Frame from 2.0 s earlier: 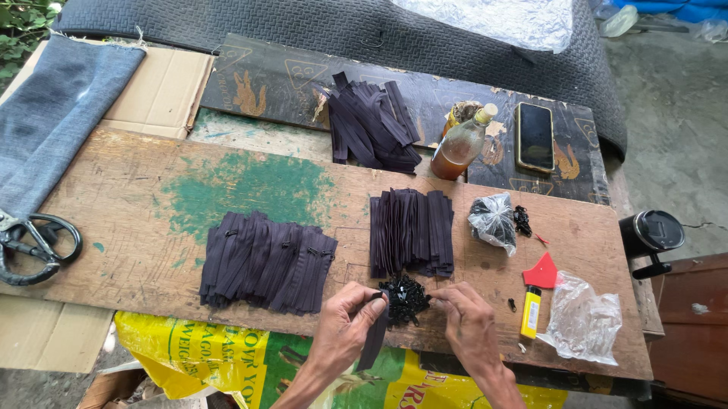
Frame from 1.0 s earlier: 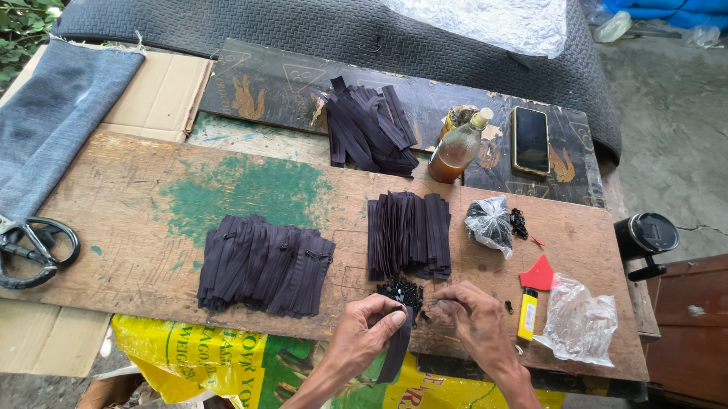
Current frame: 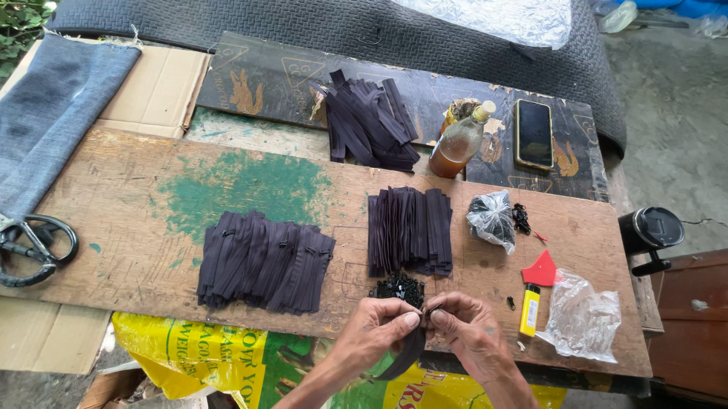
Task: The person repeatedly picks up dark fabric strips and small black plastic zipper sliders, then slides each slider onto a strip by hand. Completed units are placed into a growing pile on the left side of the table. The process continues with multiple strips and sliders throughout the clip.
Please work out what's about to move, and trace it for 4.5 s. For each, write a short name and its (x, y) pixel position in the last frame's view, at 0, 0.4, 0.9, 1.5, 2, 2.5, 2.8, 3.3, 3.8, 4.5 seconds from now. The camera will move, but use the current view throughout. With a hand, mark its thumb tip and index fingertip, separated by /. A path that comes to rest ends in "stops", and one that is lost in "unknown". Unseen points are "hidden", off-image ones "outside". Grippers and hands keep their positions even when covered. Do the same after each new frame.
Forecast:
dark zipper strip: (409, 348) (408, 352) (408, 350) (412, 333) (418, 336) (418, 338) (419, 341) (420, 345) stops
small black zipper slider: (424, 315) (424, 315) (421, 315) (418, 314) (420, 326) (419, 328) (421, 333) (421, 336) stops
left hand: (416, 318)/(422, 324) (418, 320)/(421, 329) (419, 320)/(420, 324) (412, 309)/(412, 314) (414, 324)/(415, 325) (413, 326)/(411, 330) (414, 334)/(413, 335) (414, 338)/(410, 339) (417, 334)/(414, 333) (415, 324)/(421, 327)
right hand: (439, 314)/(433, 305) (434, 317)/(429, 309) (429, 319)/(424, 314) (426, 316)/(424, 288) (431, 332)/(428, 295) (432, 338)/(426, 299) (430, 343)/(423, 302) (429, 345)/(423, 306) (426, 342)/(423, 337) (433, 332)/(428, 316)

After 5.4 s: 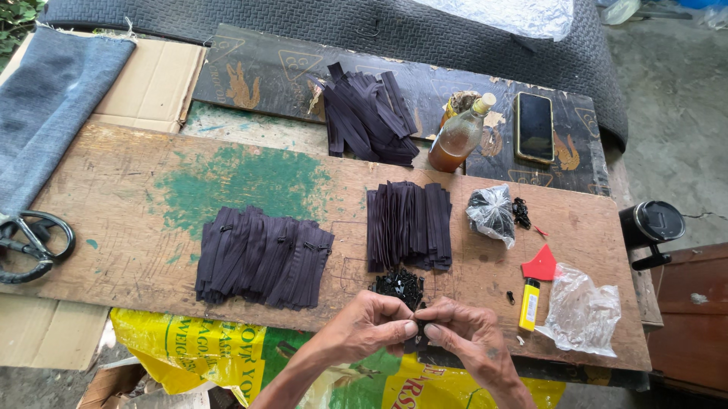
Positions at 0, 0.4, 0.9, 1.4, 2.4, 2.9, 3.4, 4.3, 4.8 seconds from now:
dark zipper strip: (417, 341) (418, 341) (418, 340) (419, 340) (419, 335) (419, 335) (415, 333) (406, 327) (412, 339)
small black zipper slider: (417, 339) (418, 337) (418, 337) hidden hidden hidden hidden (409, 318) (411, 317)
left hand: (414, 326)/(414, 334) (411, 320)/(417, 325) (412, 319)/(417, 323) (415, 317)/(416, 323) (416, 314)/(418, 317) (414, 313)/(419, 317) (412, 311)/(414, 316) (407, 300)/(406, 309) (405, 293)/(404, 306)
right hand: (429, 331)/(419, 321) (428, 329)/(420, 313) (430, 330)/(425, 315) (429, 328)/(424, 312) (426, 319)/(428, 313) (428, 322)/(431, 317) (423, 315)/(424, 315) stops

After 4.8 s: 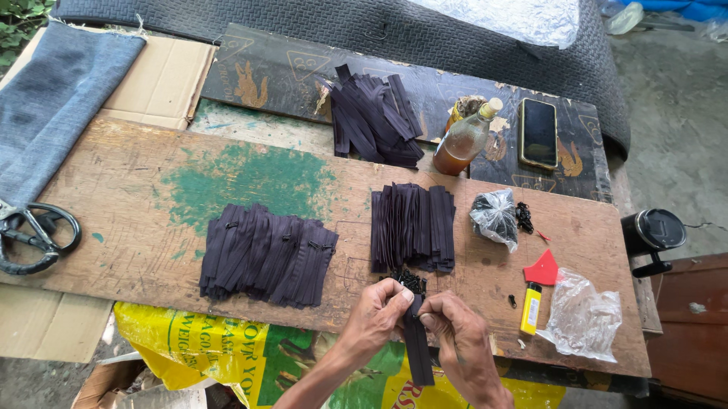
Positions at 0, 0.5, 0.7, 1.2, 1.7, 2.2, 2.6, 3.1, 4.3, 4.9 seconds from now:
dark zipper strip: (416, 339) (342, 288) (314, 268) hidden hidden hidden hidden hidden hidden hidden
dark zipper strip: hidden hidden hidden (441, 230) (450, 231) (418, 304) (420, 334) (418, 331) (376, 330) (394, 312)
left hand: (410, 293)/(409, 306) (342, 249)/(342, 255) (320, 229)/(315, 228) (412, 273)/(416, 256) (437, 276)/(432, 243) (425, 300)/(424, 284) (429, 333)/(429, 315) (423, 310)/(423, 305) (382, 309)/(382, 305) (387, 316)/(382, 312)
right hand: (425, 316)/(426, 315) (450, 323)/(450, 302) (446, 325)/(447, 306) (453, 257)/(463, 244) (460, 250)/(468, 237) (427, 332)/(427, 320) (428, 308)/(425, 301) (431, 310)/(426, 306) (446, 291)/(441, 282) (420, 295)/(399, 279)

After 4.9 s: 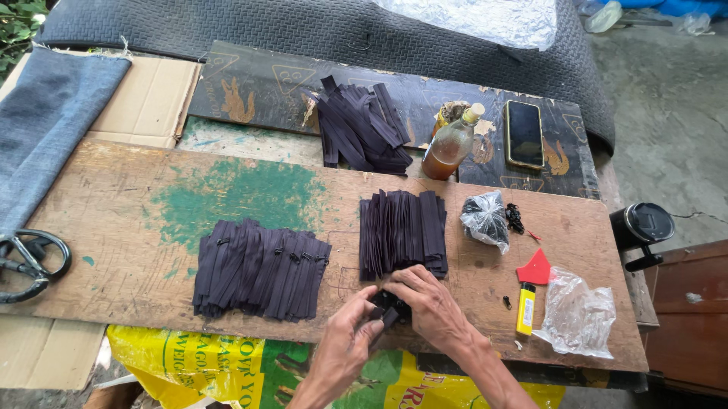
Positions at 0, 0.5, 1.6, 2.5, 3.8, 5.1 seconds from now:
dark zipper strip: (386, 319) (395, 331) (385, 351) (402, 360) (401, 356) (412, 342)
small black zipper slider: hidden hidden (437, 294) (422, 316) (417, 315) (414, 332)
left hand: (379, 324)/(374, 320) (393, 331)/(393, 327) (395, 319)/(398, 323) (416, 322)/(421, 327) (414, 317)/(416, 321) (407, 328)/(409, 330)
right hand: (412, 300)/(390, 285) (444, 308)/(434, 288) (443, 297)/(437, 291) (433, 315)/(429, 308) (423, 315)/(419, 310) (423, 336)/(422, 301)

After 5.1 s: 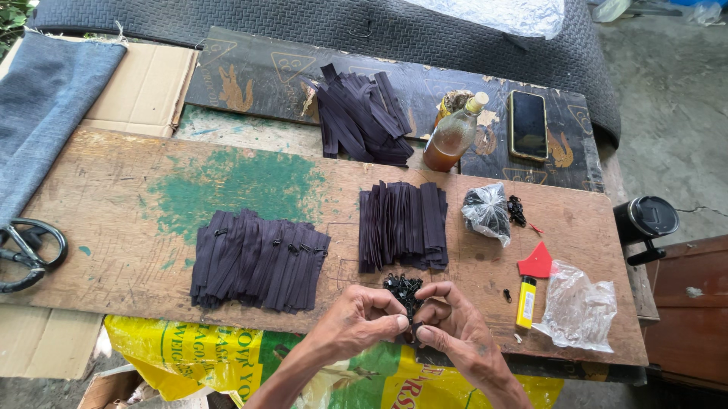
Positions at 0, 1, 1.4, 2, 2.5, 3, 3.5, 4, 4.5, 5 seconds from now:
left hand: (405, 323)/(406, 325) (408, 318)/(413, 322) (407, 320)/(413, 321) (408, 320)/(414, 322) (415, 316)/(414, 319) (412, 317)/(415, 320) (412, 314)/(413, 317) (412, 315)/(412, 319) (410, 308)/(412, 311) (407, 301)/(408, 310)
right hand: (420, 332)/(420, 296) (423, 326)/(420, 308) (424, 326)/(419, 309) (422, 325)/(418, 311) (424, 319)/(422, 314) (424, 323)/(426, 318) (423, 321)/(425, 315) (423, 319)/(424, 315) (437, 311)/(438, 297) (412, 327)/(412, 313)

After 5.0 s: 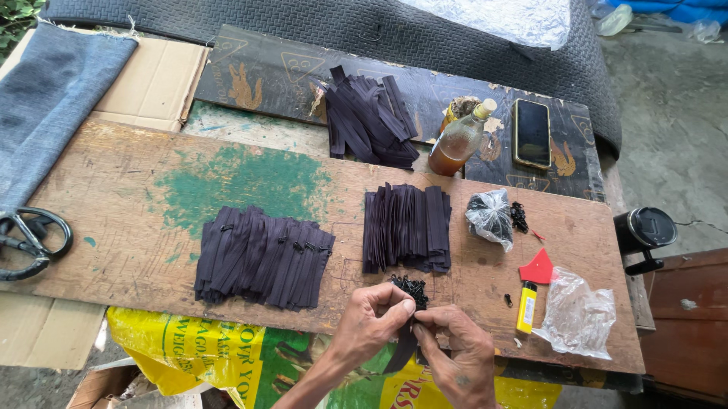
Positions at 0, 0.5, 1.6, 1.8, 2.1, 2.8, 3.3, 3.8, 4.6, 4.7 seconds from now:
dark zipper strip: (404, 343) (409, 338) (412, 340) (414, 337) (417, 329) (410, 344) (405, 334) (407, 355) stops
small black zipper slider: (413, 324) (413, 316) (416, 314) (415, 321) (417, 312) (427, 317) (424, 313) stops
left hand: (412, 303)/(413, 312) (410, 294)/(410, 304) (412, 300)/(412, 310) (409, 293)/(411, 303) (408, 302)/(416, 290) (421, 333)/(420, 316) (414, 318)/(419, 314) (413, 319)/(417, 324) stops
right hand: (416, 329)/(417, 315) (421, 319)/(419, 307) (423, 315)/(426, 309) (421, 320)/(422, 320) (425, 312)/(422, 308) (442, 300)/(440, 299) (433, 312)/(430, 302) (431, 317)/(427, 308) (426, 321)/(422, 315) (425, 319)/(420, 313)

